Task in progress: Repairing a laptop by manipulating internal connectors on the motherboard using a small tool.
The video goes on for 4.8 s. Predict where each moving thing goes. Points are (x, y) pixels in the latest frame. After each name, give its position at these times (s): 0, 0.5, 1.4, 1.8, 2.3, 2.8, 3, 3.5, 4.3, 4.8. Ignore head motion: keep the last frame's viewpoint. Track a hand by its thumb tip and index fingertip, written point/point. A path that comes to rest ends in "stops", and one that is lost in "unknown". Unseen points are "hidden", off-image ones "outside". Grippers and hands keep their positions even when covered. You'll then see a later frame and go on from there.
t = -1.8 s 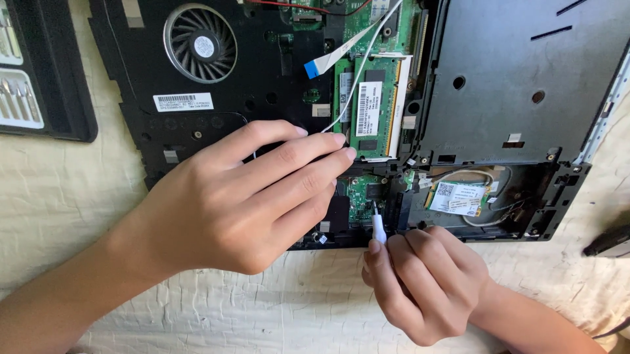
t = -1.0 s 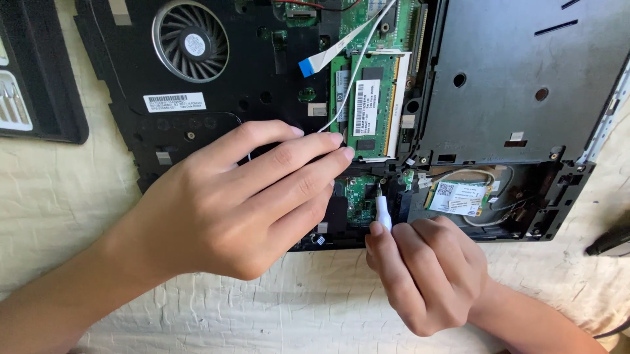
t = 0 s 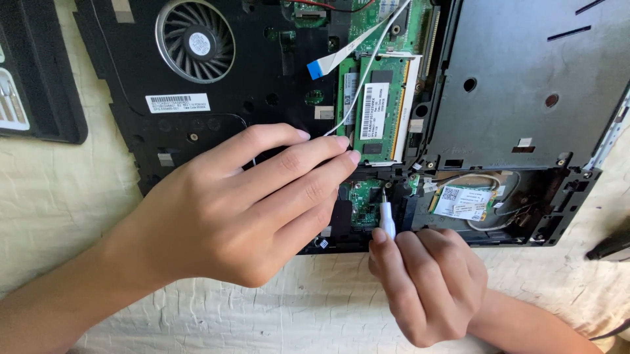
small white screwdriver: (388, 224) (386, 231) (379, 261) (380, 244) (379, 244) (384, 246) (383, 243) (385, 244) (391, 235) (392, 236)
right hand: (378, 234)/(381, 234) (369, 235)/(369, 241) (356, 274)/(371, 271) (371, 249)/(379, 243) (376, 233)/(376, 234) (378, 226)/(377, 229) (377, 227)/(375, 229) (379, 228)/(373, 230) (384, 220)/(377, 219) (387, 216)/(381, 218)

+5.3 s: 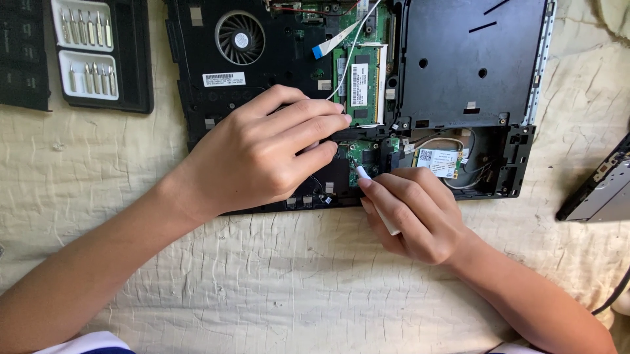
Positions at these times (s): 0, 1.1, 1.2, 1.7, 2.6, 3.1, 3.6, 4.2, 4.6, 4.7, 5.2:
small white screwdriver: (376, 197) (375, 196) (375, 196) (374, 196) (378, 196) (378, 192) (378, 190) (381, 189) (387, 186) (392, 184) (391, 143)
right hand: (370, 191)/(365, 180) (367, 191)/(364, 179) (368, 190)/(365, 178) (368, 190)/(365, 179) (368, 188)/(367, 176) (367, 188)/(368, 174) (366, 187)/(367, 173) (370, 185)/(371, 168) (376, 178)/(370, 162) (378, 176)/(371, 157) (373, 138)/(374, 119)

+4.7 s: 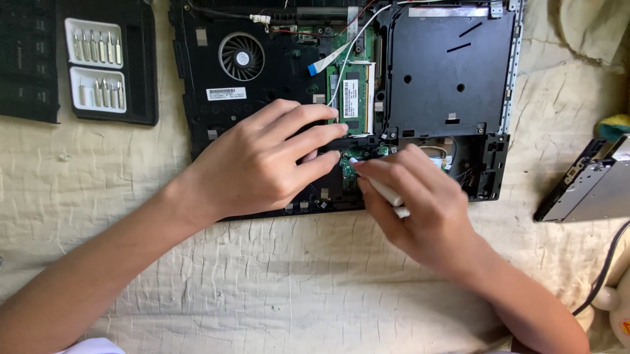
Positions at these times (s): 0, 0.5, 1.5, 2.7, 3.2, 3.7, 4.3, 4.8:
small white screwdriver: (379, 187) (376, 149) (378, 160) (388, 165) (387, 164) (388, 154) (381, 152) (380, 152)
left hand: (320, 154)/(323, 154) (324, 150)/(312, 156) (295, 118)/(325, 81) (299, 117)/(326, 67) (301, 104)/(316, 46) (309, 100)/(334, 62) (323, 130)/(335, 113) (313, 140)/(328, 126)
right hand: (366, 180)/(359, 163) (360, 145)/(360, 128) (361, 152)/(375, 147) (373, 155)/(382, 142) (367, 158)/(379, 144) (375, 150)/(376, 128) stops

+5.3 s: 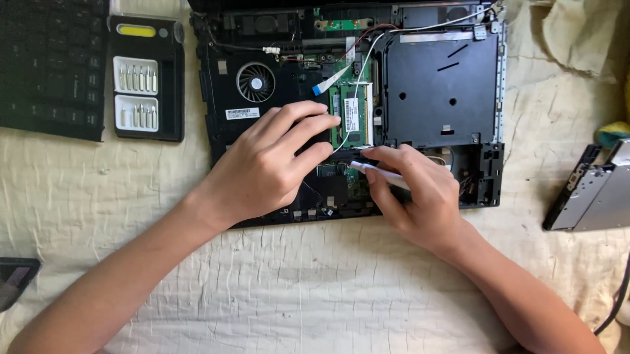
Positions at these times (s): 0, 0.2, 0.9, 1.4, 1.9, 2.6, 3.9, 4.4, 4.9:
small white screwdriver: (379, 174) (381, 179) (366, 186) (359, 184) (358, 185) (356, 186) (353, 188) (343, 189) (339, 190)
right hand: (374, 171)/(368, 151) (373, 179)/(369, 155) (367, 183)/(357, 174) (358, 184)/(358, 177) (359, 185)/(353, 177) (357, 186)/(353, 181) (354, 186)/(350, 179) (347, 187)/(343, 177) (345, 189)/(341, 180)

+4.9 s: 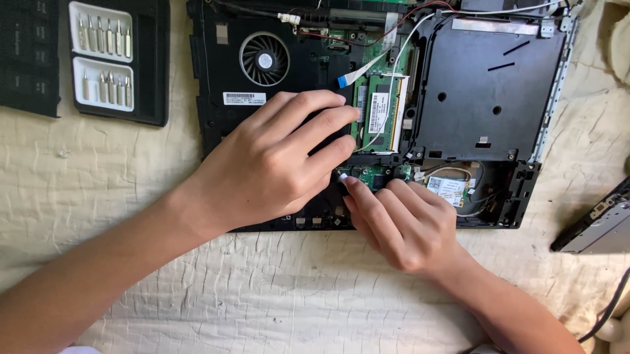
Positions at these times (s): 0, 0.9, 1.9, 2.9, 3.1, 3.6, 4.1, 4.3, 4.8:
left hand: (332, 153)/(344, 141) (333, 150)/(343, 138) (325, 140)/(337, 133) (318, 141)/(338, 133) (321, 142)/(340, 132) (321, 146)/(338, 134) (325, 144)/(341, 133) stops

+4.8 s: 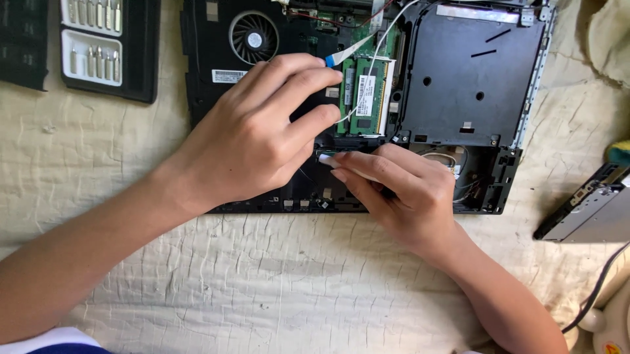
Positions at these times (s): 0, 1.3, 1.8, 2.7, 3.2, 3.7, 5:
small white screwdriver: (342, 166) (376, 177) (386, 183) (405, 169) (402, 166) (395, 169) (341, 187)
right hand: (343, 170)/(340, 159) (377, 173)/(371, 170) (380, 172)/(378, 172) (388, 160)/(397, 145) (385, 160)/(394, 140) (376, 159)/(386, 148) (343, 178)/(323, 171)

